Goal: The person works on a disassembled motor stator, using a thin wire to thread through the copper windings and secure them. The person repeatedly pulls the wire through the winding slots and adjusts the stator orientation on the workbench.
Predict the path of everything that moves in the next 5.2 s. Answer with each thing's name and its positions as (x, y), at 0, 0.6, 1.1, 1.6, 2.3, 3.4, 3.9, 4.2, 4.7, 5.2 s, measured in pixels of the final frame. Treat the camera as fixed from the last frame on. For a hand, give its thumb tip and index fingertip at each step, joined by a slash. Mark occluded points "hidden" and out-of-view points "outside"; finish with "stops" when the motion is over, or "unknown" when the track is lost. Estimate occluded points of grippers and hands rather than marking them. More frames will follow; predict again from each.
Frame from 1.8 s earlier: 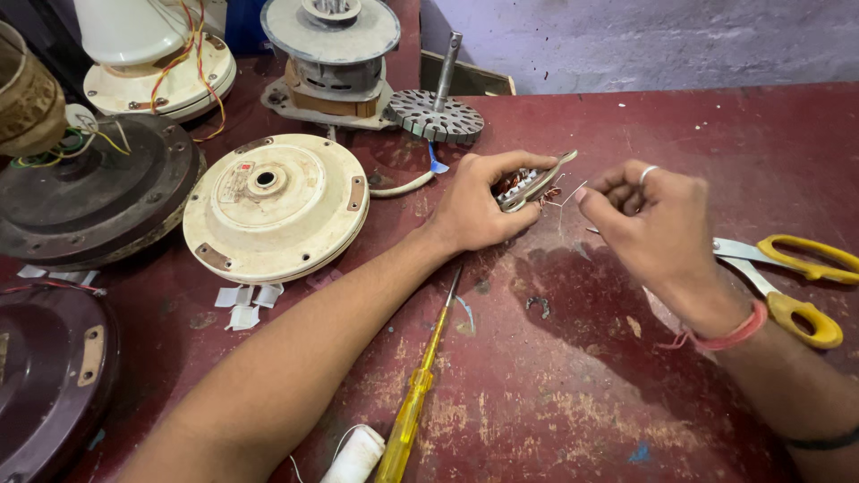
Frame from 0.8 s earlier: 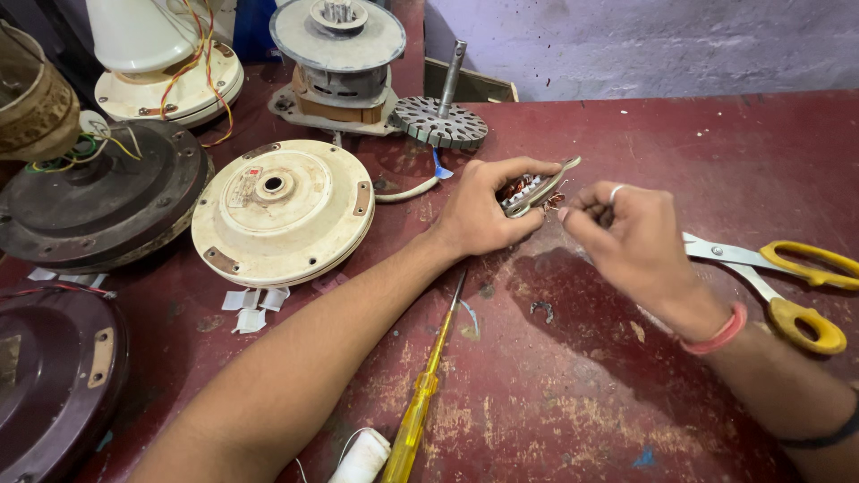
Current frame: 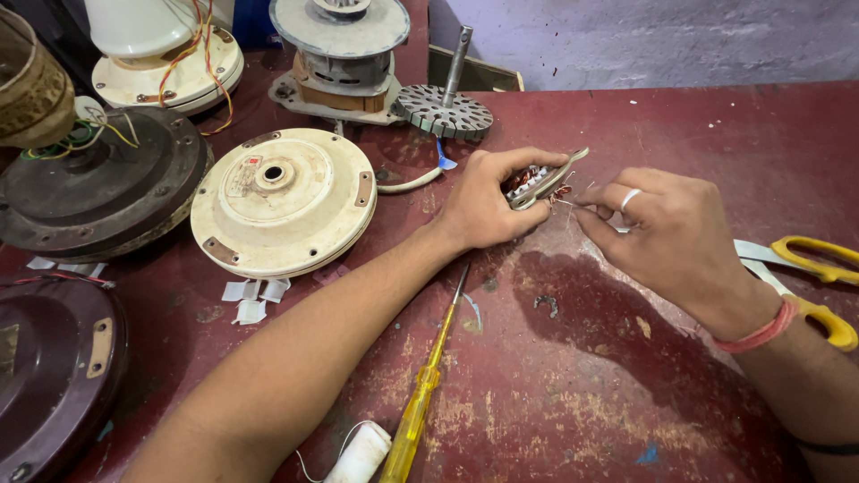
right hand: (579, 214)/(585, 203) (574, 212)/(586, 211) (577, 213)/(582, 207) (574, 201)/(579, 216) (584, 214)/(583, 198) (592, 208)/(596, 199) (580, 213)/(584, 204) (570, 209)/(580, 208) (598, 208)/(594, 195) (583, 214)/(590, 204)

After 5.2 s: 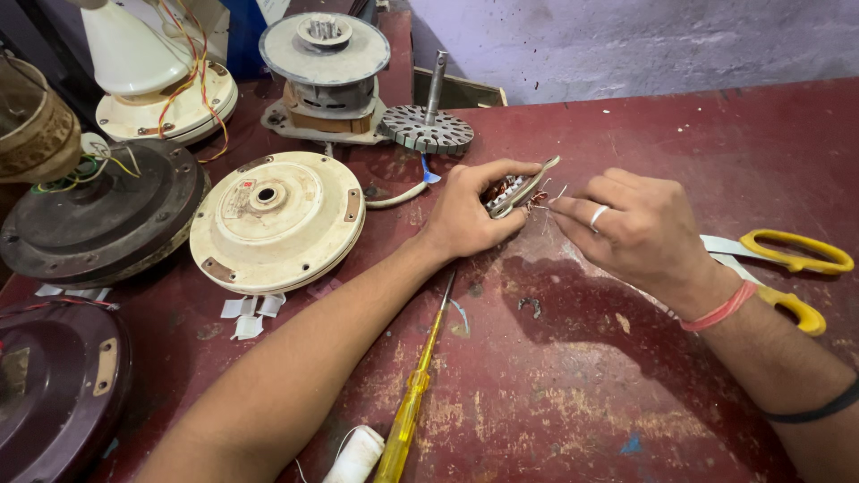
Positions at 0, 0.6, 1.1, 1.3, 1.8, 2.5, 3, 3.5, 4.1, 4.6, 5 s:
right hand: (555, 218)/(561, 208) (550, 218)/(562, 212) (569, 216)/(571, 194) (559, 215)/(558, 198) (553, 219)/(558, 207) (576, 197)/(575, 178) (553, 218)/(562, 211) (554, 220)/(564, 209) (562, 220)/(556, 223) (555, 220)/(562, 210) (548, 221)/(559, 216)

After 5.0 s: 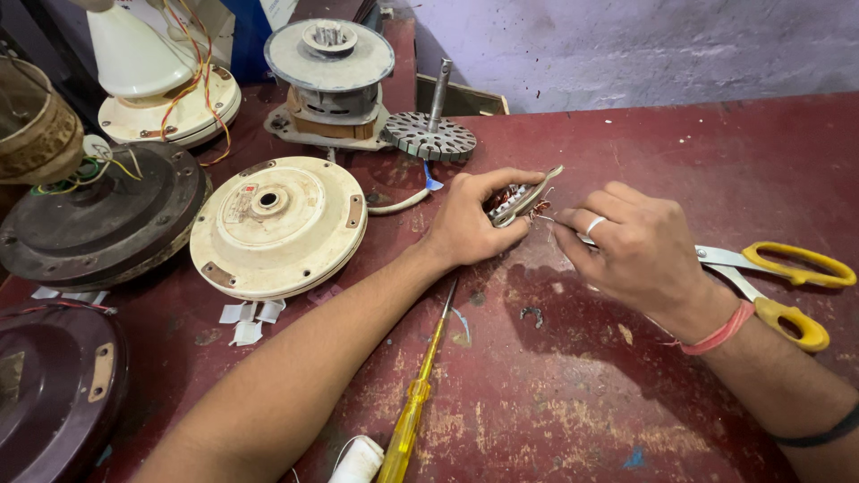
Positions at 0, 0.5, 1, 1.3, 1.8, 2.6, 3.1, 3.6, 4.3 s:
motor stator with copper windings: (519, 200) (518, 199) (519, 200) (516, 194) (511, 208) (503, 207) (513, 210) (516, 203) (508, 203)
thin silvery wire: (553, 220) (551, 219) (555, 218) (552, 213) (572, 191) (562, 201) (559, 194) (559, 190) (568, 186)
left hand: (525, 219)/(542, 177) (524, 218)/(543, 176) (524, 220)/(542, 177) (518, 215)/(535, 171) (492, 168)/(510, 177) (487, 167)/(468, 184) (536, 200)/(522, 188) (537, 210)/(525, 162) (512, 190)/(487, 153)
right hand: (553, 229)/(564, 224) (554, 228)/(567, 224) (559, 219)/(557, 233) (579, 202)/(580, 202) (621, 164)/(602, 187) (568, 212)/(571, 205) (554, 205)/(555, 188) (568, 191)/(566, 192) (557, 221)/(559, 218)

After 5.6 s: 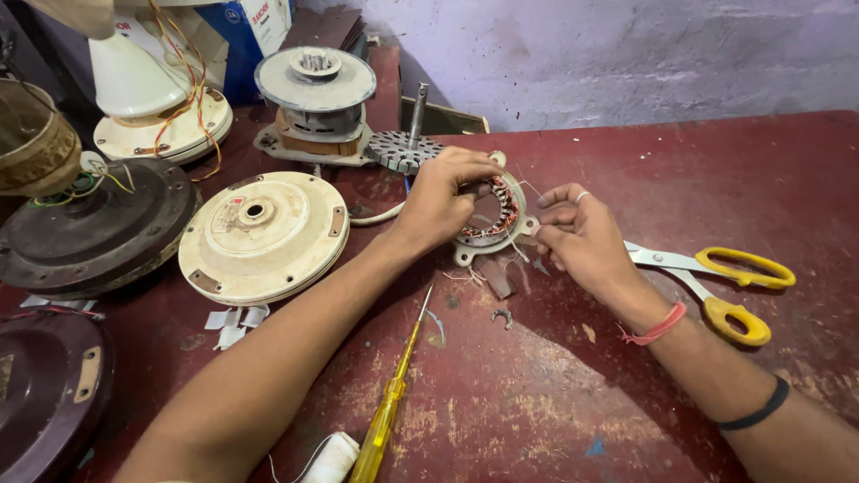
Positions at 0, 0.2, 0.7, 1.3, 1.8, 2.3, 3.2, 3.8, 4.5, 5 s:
motor stator with copper windings: (486, 211) (484, 230) (495, 232) (478, 229) (480, 222) (483, 221) (481, 223) (484, 224) (481, 219) (481, 218)
thin silvery wire: (530, 186) (520, 203) (523, 217) (516, 215) (520, 220) (522, 220) (524, 225) (530, 223) (523, 221) (520, 219)
left hand: (480, 191)/(498, 170) (497, 205)/(510, 192) (518, 224)/(522, 195) (493, 224)/(500, 206) (501, 224)/(504, 206) stops
right hand: (542, 232)/(541, 208) (523, 240)/(525, 232) (519, 244)/(513, 228) (528, 227)/(522, 196) (529, 229)/(531, 215) (527, 224)/(532, 220) (533, 235)/(534, 220) (534, 222)/(533, 230) (529, 230)/(533, 216) (524, 232)/(532, 219)

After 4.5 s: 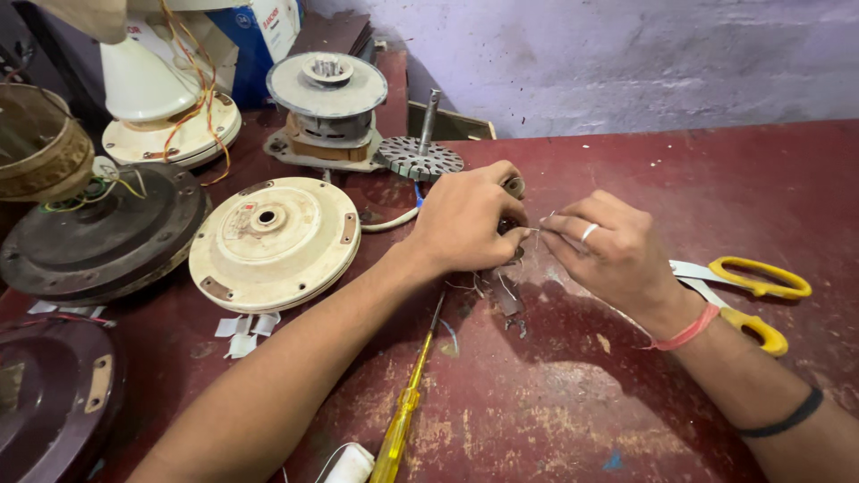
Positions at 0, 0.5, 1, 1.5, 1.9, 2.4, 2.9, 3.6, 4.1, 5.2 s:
left hand: (521, 234)/(518, 221) (519, 231)/(516, 219) (521, 239)/(524, 230) (523, 241)/(523, 231) (527, 244)/(528, 235) (520, 235)/(523, 226) (521, 237)/(521, 224) (521, 234)/(518, 219) (522, 242)/(524, 230) (523, 234)/(520, 220)
right hand: (544, 238)/(548, 225) (538, 240)/(546, 227) (561, 238)/(562, 212) (549, 246)/(551, 234) (553, 233)/(551, 239) (549, 238)/(551, 224) (542, 243)/(554, 237) (547, 239)/(552, 225) (552, 240)/(550, 243) (548, 241)/(552, 229)

